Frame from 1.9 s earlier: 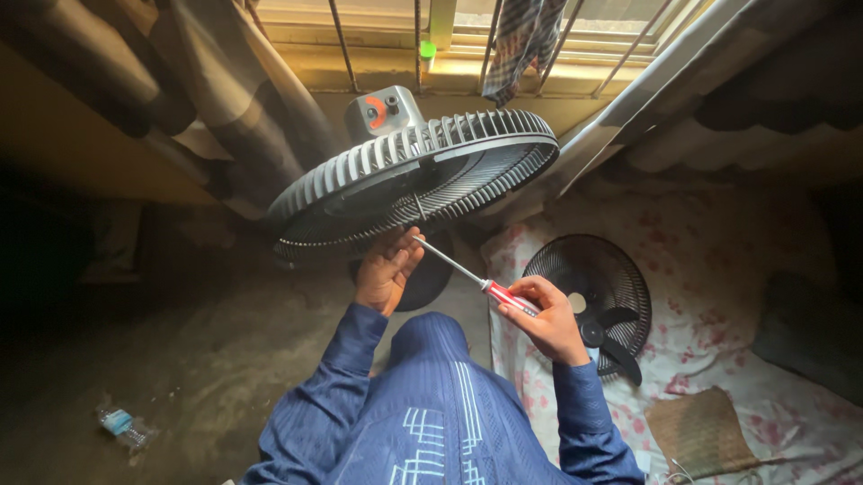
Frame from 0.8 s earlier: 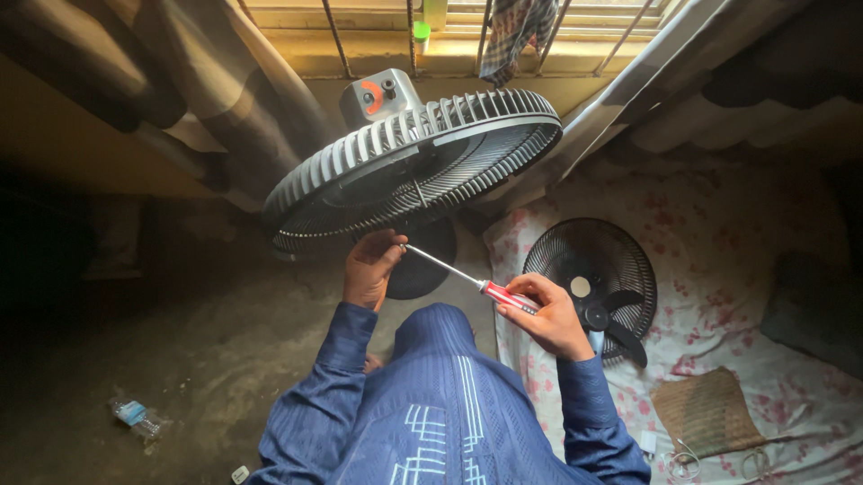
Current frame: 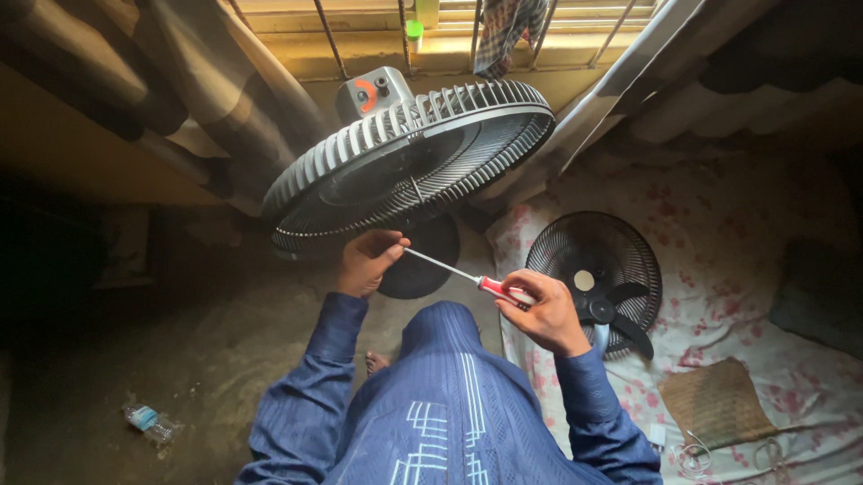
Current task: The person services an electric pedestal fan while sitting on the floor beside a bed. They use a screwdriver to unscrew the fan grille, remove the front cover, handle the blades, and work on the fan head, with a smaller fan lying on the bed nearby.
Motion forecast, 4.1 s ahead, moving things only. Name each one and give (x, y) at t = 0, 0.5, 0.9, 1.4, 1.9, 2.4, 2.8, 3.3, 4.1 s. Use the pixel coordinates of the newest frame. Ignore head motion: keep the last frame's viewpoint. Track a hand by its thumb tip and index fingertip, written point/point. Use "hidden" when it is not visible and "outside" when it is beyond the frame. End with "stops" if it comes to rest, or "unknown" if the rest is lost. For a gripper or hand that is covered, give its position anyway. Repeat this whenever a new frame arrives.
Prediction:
red-handled screwdriver: (480, 282) (455, 288) (450, 282) (448, 263) (444, 268) (423, 260) (415, 247) (409, 247) (408, 239)
pedestal fan head with rear grille: (407, 159) (407, 159) (407, 159) (407, 159) (406, 151) (397, 140) stops
left hand: (397, 249)/(396, 237) (380, 238)/(378, 224) (362, 228)/(371, 218) (375, 198)/(337, 143) (338, 118)/(351, 101) (320, 81)/(326, 71) (322, 67)/(326, 64) (318, 53)/(331, 36) (326, 59)/(329, 54)
right hand: (499, 304)/(506, 289) (470, 311)/(479, 297) (466, 309)/(475, 292) (463, 289)/(470, 277) (456, 292)/(463, 280) (436, 286)/(441, 269) (427, 278)/(431, 262) (421, 279)/(425, 260) (418, 271)/(423, 251)

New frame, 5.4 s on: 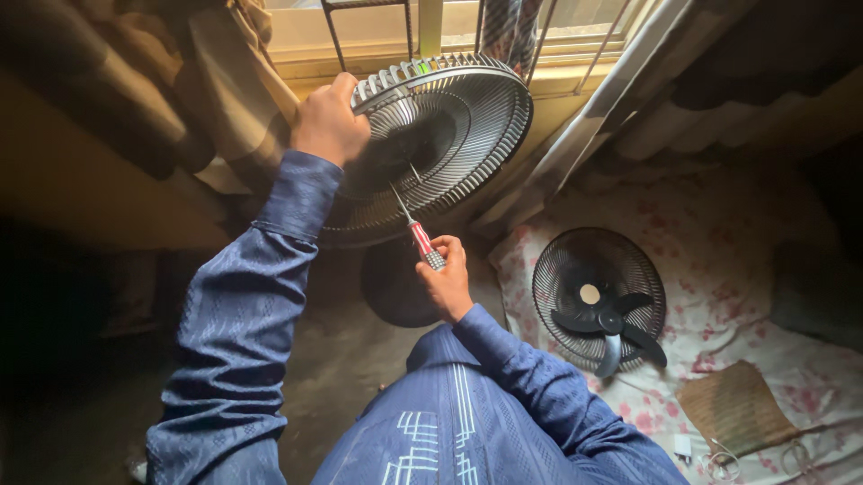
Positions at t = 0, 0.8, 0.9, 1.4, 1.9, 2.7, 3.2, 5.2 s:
red-handled screwdriver: (413, 225) (416, 223) (418, 223) (420, 217) (423, 215) (424, 210) (423, 213) (406, 221)
pedestal fan head with rear grille: (403, 145) (399, 146) (400, 147) (408, 143) (413, 142) (408, 143) (402, 144) (380, 147)
left hand: (356, 107)/(356, 87) (361, 112)/(357, 89) (360, 111)/(355, 92) (350, 114)/(347, 92) (343, 114)/(342, 91) (387, 100)/(357, 94) (391, 89)/(368, 86) unknown
right hand: (422, 262)/(435, 243) (431, 253)/(446, 242) (436, 254)/(444, 247) (441, 245)/(445, 238) (438, 245)/(450, 232) (444, 242)/(452, 227) (449, 235)/(454, 226) (417, 259)/(427, 239)

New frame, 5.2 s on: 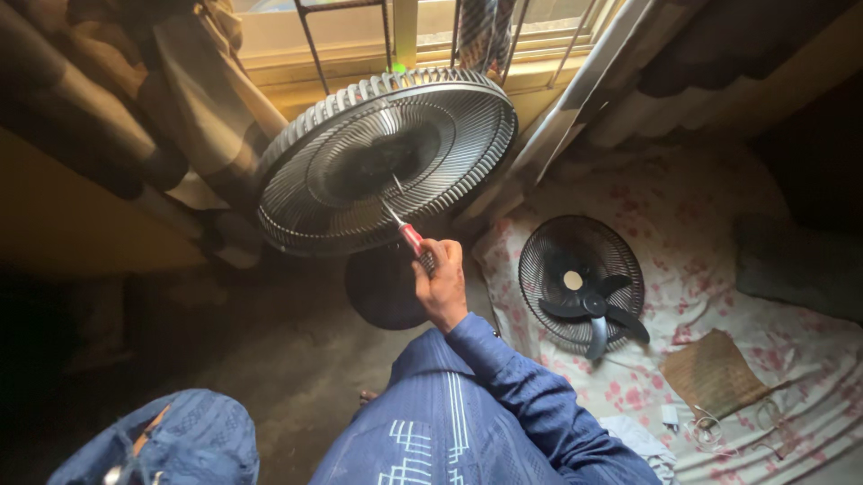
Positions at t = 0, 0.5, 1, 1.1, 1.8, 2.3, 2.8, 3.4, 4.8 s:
right hand: (417, 263)/(425, 242) (417, 263)/(426, 242) (421, 253)/(422, 249) (411, 260)/(421, 248) (424, 247)/(428, 227) (415, 251)/(416, 229) (415, 248)/(427, 224) (424, 244)/(431, 230) (422, 243)/(429, 229)

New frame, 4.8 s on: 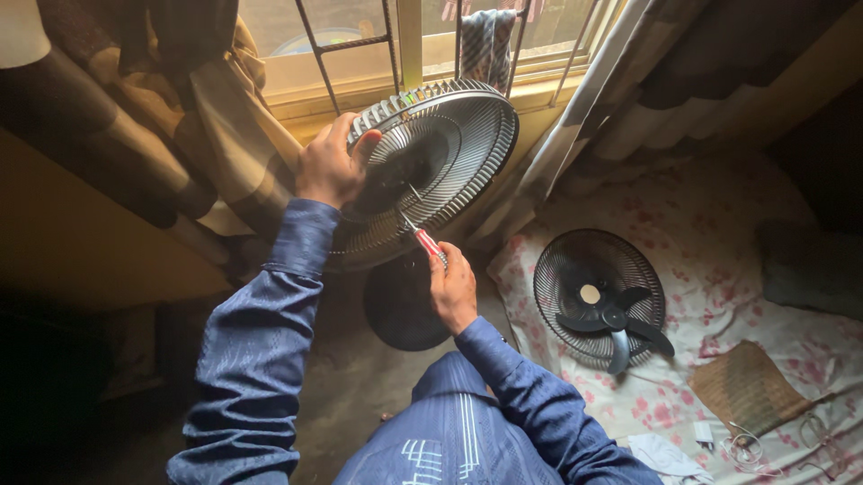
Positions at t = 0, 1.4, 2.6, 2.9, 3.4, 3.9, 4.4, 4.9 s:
red-handled screwdriver: (417, 232) (404, 242) (490, 319) (508, 324) (507, 342) (492, 357) (511, 346) (509, 352)
pedestal fan head with rear grille: (402, 168) (400, 171) (391, 217) stops
left hand: (379, 132)/(361, 120) (371, 147)/(355, 128) (422, 257)/(421, 251) (501, 329)/(515, 308) (540, 352)/(538, 339) (513, 363)/(499, 355) (525, 353)/(516, 345) (524, 357)/(515, 348)
right hand: (435, 257)/(441, 244) (431, 264)/(407, 267) (498, 351)/(505, 330) (522, 354)/(530, 338) (532, 349)/(534, 330) (607, 343)/(623, 344) (597, 333)/(610, 335) (611, 334)/(616, 327)

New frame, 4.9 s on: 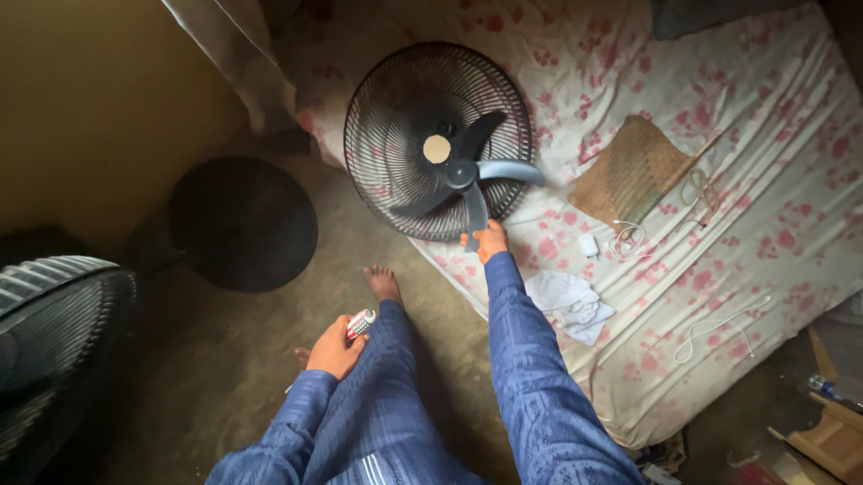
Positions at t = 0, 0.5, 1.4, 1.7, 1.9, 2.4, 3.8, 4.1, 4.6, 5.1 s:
red-handled screwdriver: (353, 330) (341, 336) (184, 414) (166, 433) (159, 431) (161, 429) (155, 425) (159, 406) (241, 384) (303, 373)
black four-blade fan propeller: (461, 174) (445, 209) (250, 359) (224, 390) (213, 389) (203, 393) (219, 381) (232, 360) (390, 283) (443, 216)
left hand: (371, 330)/(360, 314) (362, 336)/(354, 325) (230, 400)/(222, 375) (210, 421)/(198, 400) (201, 420)/(192, 405) (195, 419)/(190, 407) (180, 411)/(187, 400) (186, 393)/(192, 393) (232, 344)/(262, 327) (264, 330)/(290, 340)
right hand: (469, 222)/(475, 201) (456, 285)/(452, 255) (306, 415)/(300, 375) (261, 438)/(257, 423) (224, 451)/(220, 446) (201, 461)/(202, 460) (275, 397)/(270, 387) (295, 401)/(300, 379) (400, 311)/(402, 303) (437, 221)/(433, 227)

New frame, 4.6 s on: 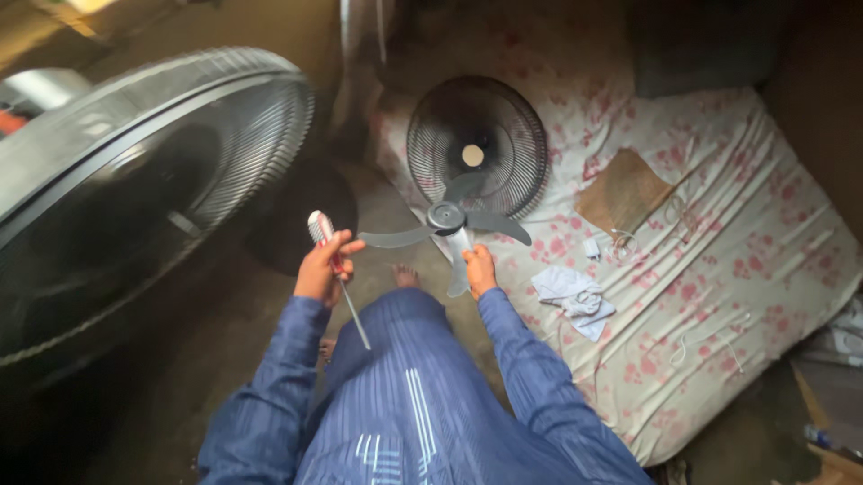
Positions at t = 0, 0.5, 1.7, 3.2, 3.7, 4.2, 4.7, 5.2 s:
red-handled screwdriver: (333, 264) (372, 279) (319, 270) (346, 263) (339, 300) (340, 304) (338, 311) (339, 311)
black four-blade fan propeller: (446, 217) (483, 191) (473, 193) stops
left hand: (338, 224)/(354, 225) (345, 241)/(366, 250) (275, 249)/(302, 251) (272, 307)/(268, 264) (238, 288)/(242, 271) (236, 291)/(244, 273) (237, 295)/(255, 282) (250, 292)/(267, 285)
right hand: (455, 232)/(455, 230) (480, 188)/(476, 194) (335, 277)/(317, 256) (351, 286)/(343, 261) (357, 312)/(348, 292) (354, 311)/(349, 296) (350, 319)/(345, 304) (353, 318)/(346, 307)

